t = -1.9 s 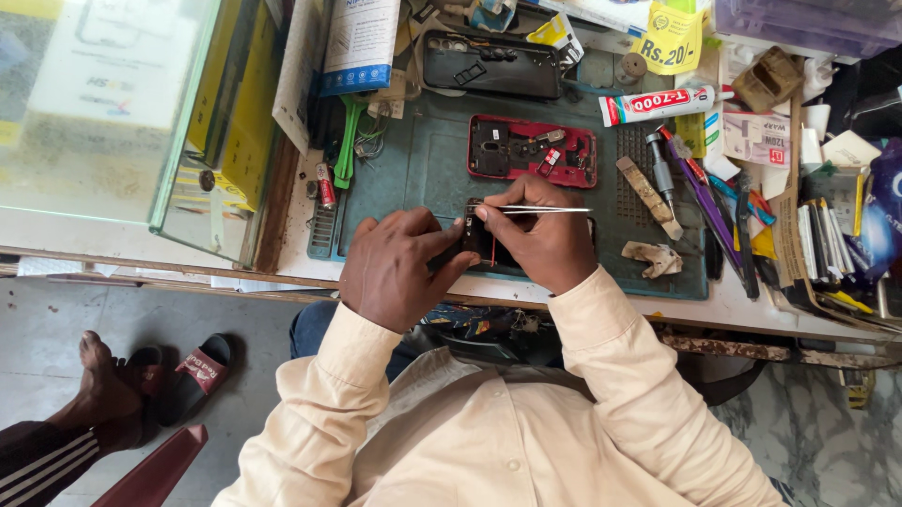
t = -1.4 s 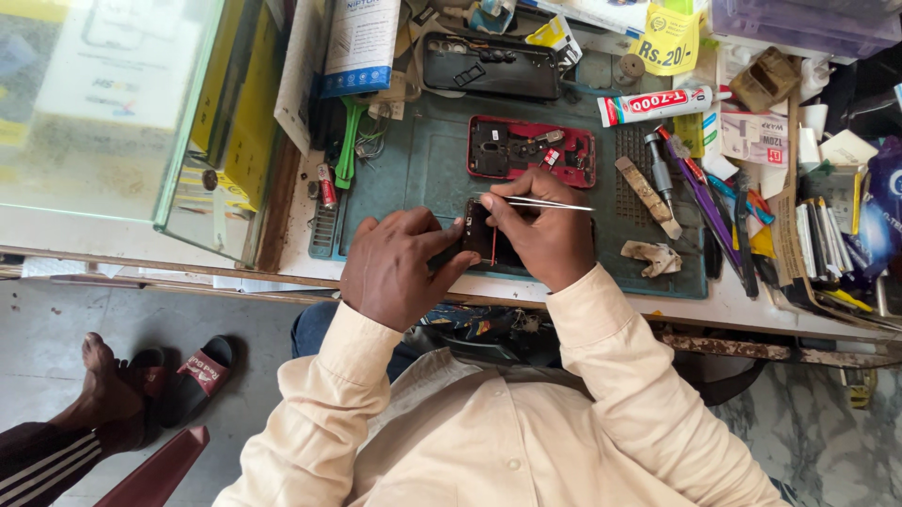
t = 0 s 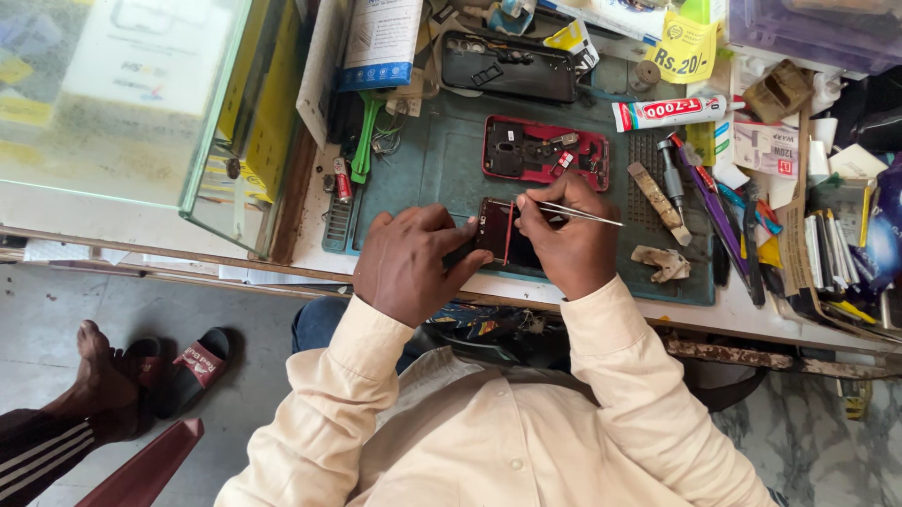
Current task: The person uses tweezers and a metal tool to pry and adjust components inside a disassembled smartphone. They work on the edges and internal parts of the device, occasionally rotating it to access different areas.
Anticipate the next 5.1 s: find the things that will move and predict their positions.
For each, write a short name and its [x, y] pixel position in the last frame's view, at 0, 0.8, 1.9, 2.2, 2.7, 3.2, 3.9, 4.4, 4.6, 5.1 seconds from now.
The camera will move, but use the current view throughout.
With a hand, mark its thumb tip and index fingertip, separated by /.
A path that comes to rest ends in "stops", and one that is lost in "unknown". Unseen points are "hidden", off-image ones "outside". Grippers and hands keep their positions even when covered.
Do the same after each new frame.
metal tweezers: [569, 211] [573, 204] [583, 210] [580, 217] [578, 217] [578, 216] [606, 222] [634, 228] [643, 230] [687, 238]
disassembled phone screen frame: [519, 238] [517, 236] [528, 237] [525, 236] [524, 235] [523, 236] [537, 238] [543, 240] [542, 240] [551, 238]
left hand: [487, 259]/[473, 233] [485, 258]/[475, 230] [520, 222]/[475, 206] [505, 210]/[477, 210] [500, 210]/[478, 212] [500, 210]/[479, 211] [500, 214]/[478, 213] [505, 216]/[480, 212] [504, 215]/[479, 210] [522, 216]/[493, 202]
right hand: [520, 197]/[532, 203] [520, 193]/[535, 196] [541, 207]/[545, 196] [533, 211]/[540, 204] [533, 208]/[538, 200] [532, 208]/[541, 201] [558, 217]/[570, 215] [583, 224]/[598, 219] [594, 225]/[606, 221] [640, 224]/[649, 219]

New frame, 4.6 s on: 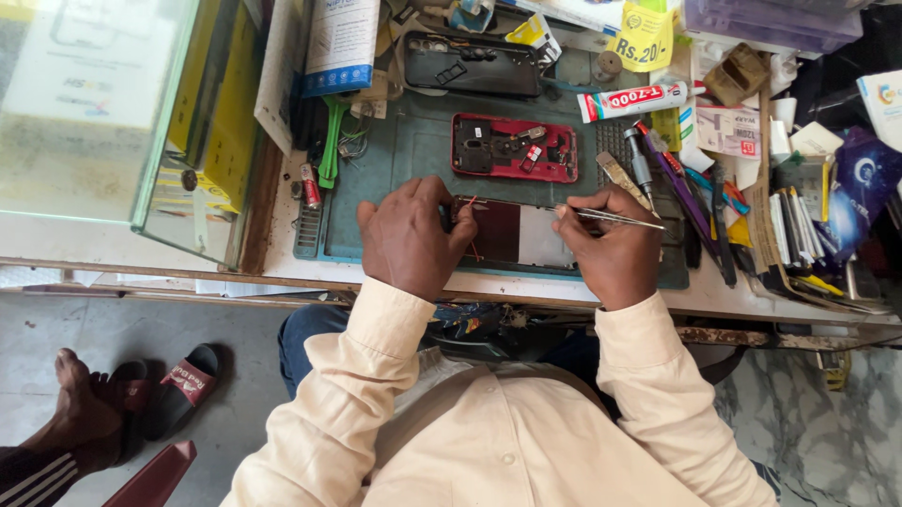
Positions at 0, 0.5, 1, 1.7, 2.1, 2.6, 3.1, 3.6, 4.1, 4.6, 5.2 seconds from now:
metal tweezers: [609, 217] [653, 222] [628, 228] [614, 227] [610, 223] [620, 217] [573, 211] [582, 208] [599, 201] [576, 194] [568, 184]
left hand: [469, 212]/[445, 209] [486, 212]/[456, 200] [514, 275]/[472, 190] [513, 274]/[471, 191] [510, 273]/[471, 191] [509, 272]/[469, 190] stops
right hand: [562, 216]/[573, 211] [607, 212]/[616, 206] [581, 220]/[591, 214] [568, 214]/[576, 209] [560, 212]/[572, 209] [569, 209]/[582, 208] [525, 208]/[537, 202] [533, 209]/[544, 201] [548, 209]/[557, 198] [532, 209]/[537, 194] [523, 206]/[529, 191]

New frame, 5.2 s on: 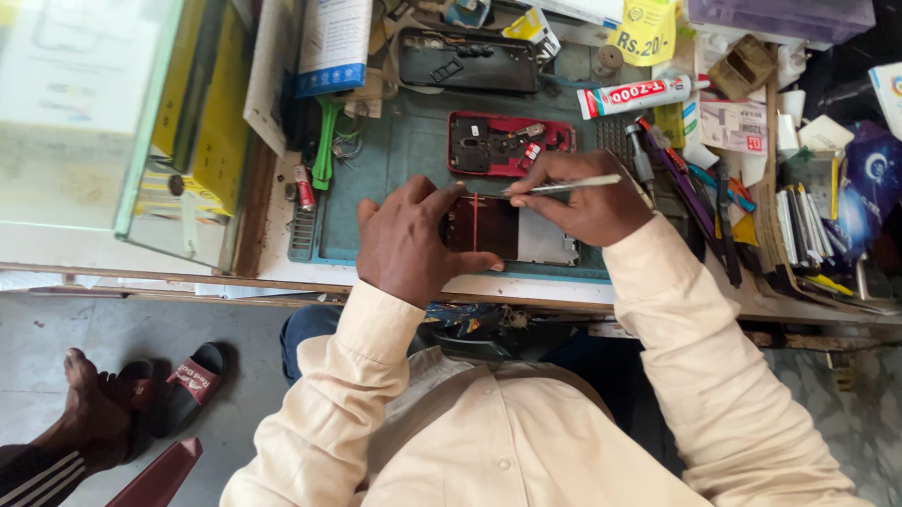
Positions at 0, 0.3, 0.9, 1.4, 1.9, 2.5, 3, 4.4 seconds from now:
metal tweezers: [562, 184] [604, 187] [609, 182] [611, 183] [611, 184] [640, 202] [631, 205] [638, 212]
left hand: [497, 273]/[461, 190] [497, 272]/[461, 191] [497, 272]/[460, 194] [498, 271]/[462, 192] [496, 270]/[461, 190] [522, 272]/[487, 175] [516, 273]/[484, 190] [515, 273]/[488, 193]
right hand: [517, 207]/[522, 192] [556, 207]/[564, 193] [559, 208]/[570, 194] [559, 207]/[569, 194] [560, 206]/[570, 198] [586, 205]/[594, 201] [581, 208]/[589, 200] [592, 212]/[600, 208]

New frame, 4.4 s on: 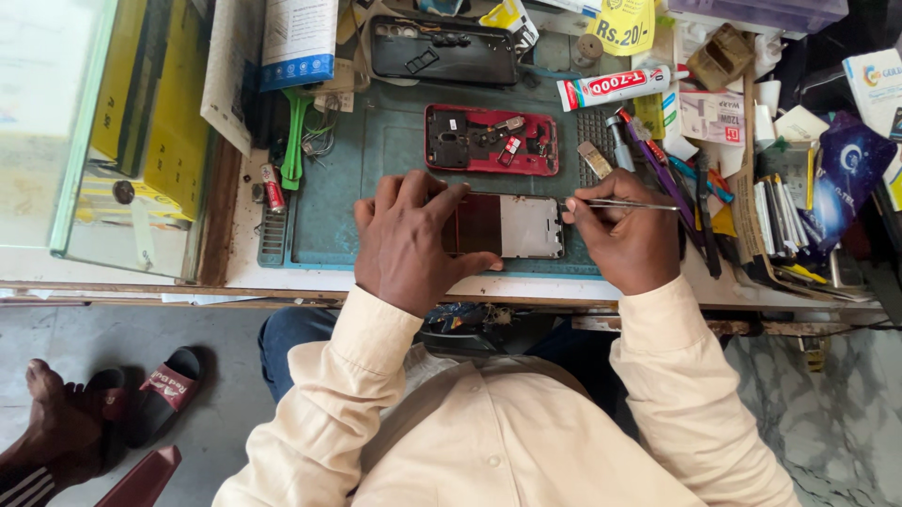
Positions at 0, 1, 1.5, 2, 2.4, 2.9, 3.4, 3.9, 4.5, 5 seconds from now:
metal tweezers: [620, 204] [627, 267] [607, 331] [643, 332] [663, 293] [605, 257] [589, 263] [594, 255] [592, 249] [588, 248]
disassembled phone screen frame: [495, 227] [492, 230] [487, 236] [485, 236] [487, 241] stops
left hand: [495, 271]/[466, 188] [488, 282]/[473, 182] [476, 279]/[473, 208] [474, 275]/[473, 204] [477, 285]/[472, 211] [483, 290]/[475, 207] stops
right hand: [574, 205]/[582, 201] [589, 250]/[594, 236] [580, 302]/[585, 293] [605, 314]/[617, 302] [630, 273]/[630, 267] [569, 236]/[569, 231] [561, 238]/[564, 224] [562, 235]/[562, 223] [556, 230]/[559, 224] [551, 228]/[555, 220]

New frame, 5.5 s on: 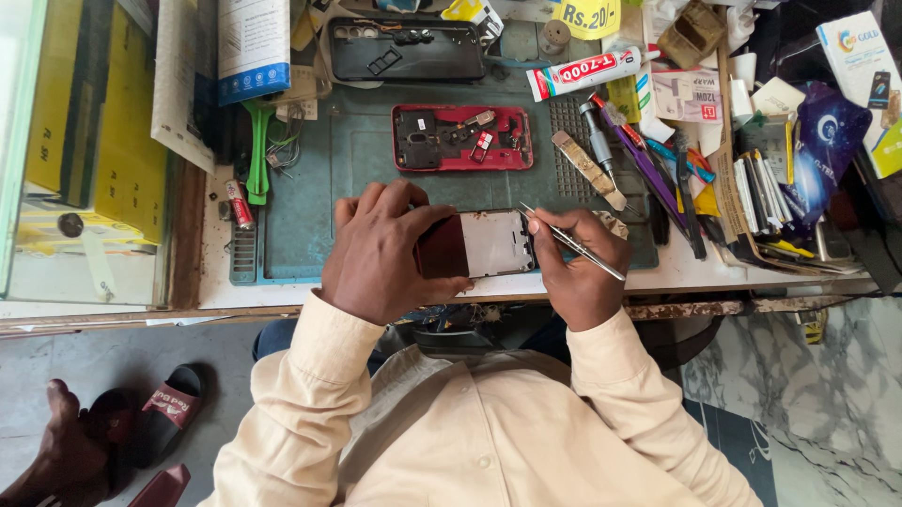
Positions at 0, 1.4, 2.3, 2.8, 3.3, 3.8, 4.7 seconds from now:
metal tweezers: [575, 244] [580, 222] [602, 195] [606, 226] [596, 209] [593, 205] [597, 247]
right hand: [533, 222]/[539, 217] [537, 220]/[538, 211] [546, 203]/[549, 193] [556, 224]/[557, 218] [545, 205]/[545, 202] [543, 209]/[543, 204] [547, 248]/[552, 244]

